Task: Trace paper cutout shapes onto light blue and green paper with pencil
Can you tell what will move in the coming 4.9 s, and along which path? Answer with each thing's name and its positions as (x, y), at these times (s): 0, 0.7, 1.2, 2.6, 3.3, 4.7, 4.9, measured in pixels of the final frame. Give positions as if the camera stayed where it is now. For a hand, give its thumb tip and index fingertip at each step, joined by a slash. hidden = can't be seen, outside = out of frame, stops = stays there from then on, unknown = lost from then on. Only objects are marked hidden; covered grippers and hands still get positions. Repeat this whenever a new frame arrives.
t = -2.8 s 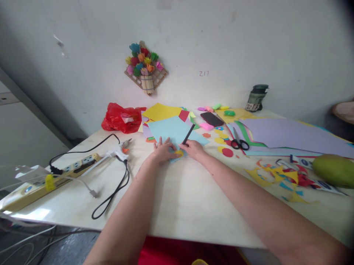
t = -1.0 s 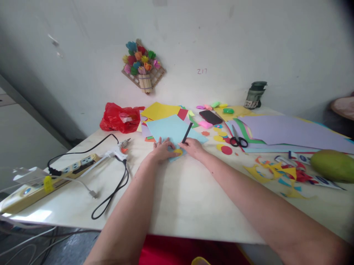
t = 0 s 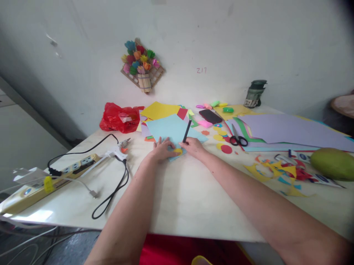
right hand: (180, 143)/(182, 146) (180, 144)/(184, 147) (180, 144)/(184, 148) (179, 146)/(183, 149) (179, 145)/(181, 149) (176, 150)/(184, 152) (177, 150)/(184, 152)

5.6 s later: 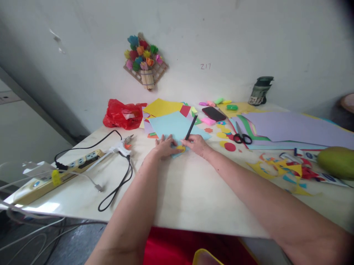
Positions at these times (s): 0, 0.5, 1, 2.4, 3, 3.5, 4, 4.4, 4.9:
black pencil: (191, 128) (187, 132) (187, 135) (186, 134) (187, 133) (186, 132) (189, 130) (186, 132) (184, 134)
left hand: (182, 151)/(176, 147) (179, 151)/(175, 146) (178, 151)/(174, 142) (178, 151)/(173, 137) (179, 151)/(173, 137) (179, 151)/(172, 137) (179, 151)/(173, 138) (178, 151)/(174, 139) (175, 149)/(171, 137)
right hand: (181, 142)/(182, 144) (179, 146)/(180, 147) (177, 148)/(179, 147) (178, 148)/(179, 148) (179, 148)/(180, 148) (180, 147)/(180, 147) (180, 144)/(181, 145) (176, 144)/(177, 145) (175, 145)/(176, 146)

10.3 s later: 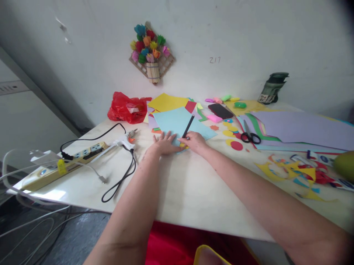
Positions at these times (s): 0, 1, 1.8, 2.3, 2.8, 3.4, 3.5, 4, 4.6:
black pencil: (188, 127) (189, 126) (190, 126) (189, 127) (198, 122) (197, 126) (197, 126) (200, 140) (199, 143)
right hand: (178, 140)/(181, 141) (180, 138)/(183, 140) (180, 138)/(182, 140) (180, 138)/(183, 139) (184, 132)/(185, 136) (187, 134)/(189, 137) (187, 134)/(188, 137) (191, 140)/(187, 135) (189, 147)/(186, 138)

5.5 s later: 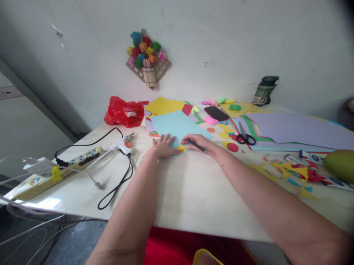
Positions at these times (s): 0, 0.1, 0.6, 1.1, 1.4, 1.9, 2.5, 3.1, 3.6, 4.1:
black pencil: (196, 146) (197, 146) (197, 146) (198, 146) (197, 146) (201, 129) (188, 131) (187, 130) (183, 127) (182, 128)
right hand: (186, 148)/(183, 142) (186, 148)/(183, 142) (186, 148)/(183, 142) (185, 147)/(182, 144) (185, 147)/(182, 144) (186, 134)/(183, 136) (178, 141)/(178, 142) (177, 142)/(178, 142) (175, 140)/(178, 143) (174, 141)/(179, 144)

